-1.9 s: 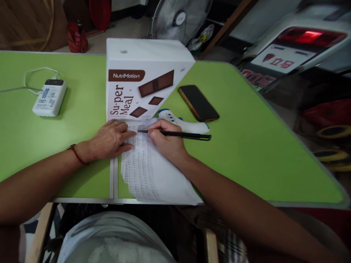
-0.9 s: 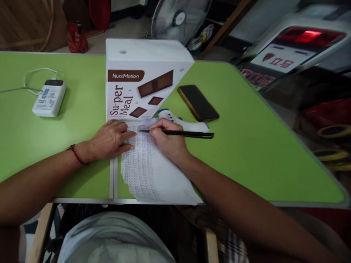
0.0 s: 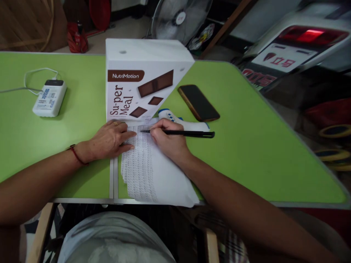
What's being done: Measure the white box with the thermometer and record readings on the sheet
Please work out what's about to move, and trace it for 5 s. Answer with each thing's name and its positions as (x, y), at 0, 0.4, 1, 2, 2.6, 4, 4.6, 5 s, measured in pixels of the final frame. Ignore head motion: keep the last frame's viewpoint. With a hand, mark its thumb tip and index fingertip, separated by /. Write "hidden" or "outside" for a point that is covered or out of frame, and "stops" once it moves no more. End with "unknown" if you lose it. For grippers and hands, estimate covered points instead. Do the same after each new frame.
black pen: (178, 133) (176, 133) (175, 133) (175, 133) (178, 133) (149, 155) stops
white and blue infrared thermometer: (182, 123) (182, 123) (182, 123) (182, 123) (182, 123) (177, 123) (248, 83) (178, 115)
white NutriMotion Super Meal box: (141, 83) (141, 83) (141, 83) (141, 83) (141, 83) (140, 84) (148, 82) (149, 89)
left hand: (135, 148)/(133, 136) (135, 148)/(134, 136) (135, 148)/(133, 136) (135, 149)/(134, 136) (135, 148)/(133, 136) (122, 118)/(109, 88) (128, 115)/(124, 100) (131, 119)/(126, 106)
right hand: (153, 130)/(152, 132) (153, 131)/(150, 133) (152, 131)/(149, 133) (152, 131)/(150, 133) (154, 130)/(152, 133) (175, 125)/(163, 114) (210, 109)/(209, 97) (166, 124)/(159, 128)

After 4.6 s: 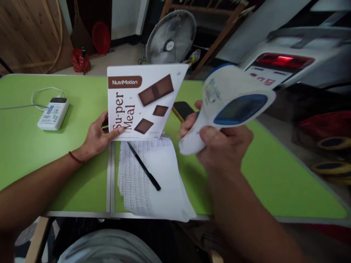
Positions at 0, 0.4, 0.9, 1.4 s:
white and blue infrared thermometer: (218, 110) (166, 133) (158, 133) (158, 133)
right hand: (194, 128)/(193, 117) (158, 139)/(153, 142) (151, 140)/(147, 141) (151, 140)/(147, 142)

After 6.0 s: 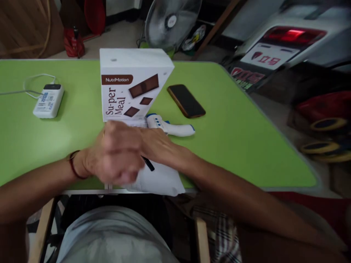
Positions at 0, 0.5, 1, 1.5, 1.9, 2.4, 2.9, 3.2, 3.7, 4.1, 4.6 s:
black pen: (144, 159) (146, 132) (156, 137) (161, 135) (166, 132) (160, 134) (160, 135) (162, 133) (162, 134) (164, 133) (165, 133)
left hand: (133, 154)/(124, 152) (119, 128)/(122, 128) (124, 140)/(124, 133) (126, 155)/(126, 137) (127, 155)/(126, 137) stops
right hand: (131, 141)/(132, 139) (147, 132)/(152, 118) (141, 131)/(136, 130) (140, 133)/(137, 131) (142, 133)/(142, 133) (140, 134)/(142, 137) (140, 135)/(142, 138) (141, 133)/(143, 136) stops

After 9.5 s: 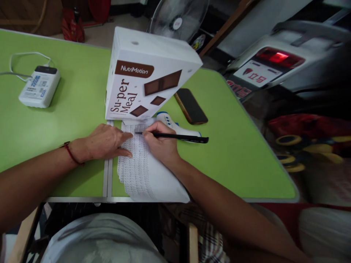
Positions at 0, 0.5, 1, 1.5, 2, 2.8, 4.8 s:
black pen: (172, 136) (173, 136) (175, 136) (174, 136) (171, 135) (172, 135) (145, 152)
white NutriMotion Super Meal box: (148, 77) (148, 77) (148, 77) (148, 77) (148, 77) (148, 77) (142, 82)
left hand: (129, 155)/(128, 137) (129, 155)/(128, 137) (129, 155)/(127, 138) (129, 155)/(127, 137) (129, 155)/(127, 137) (129, 155)/(126, 138) (123, 112)/(113, 84)
right hand: (145, 133)/(146, 136) (146, 133)/(146, 136) (148, 133)/(148, 136) (148, 133)/(148, 136) (145, 131)/(145, 134) (146, 132)/(146, 135) (172, 133)/(164, 120)

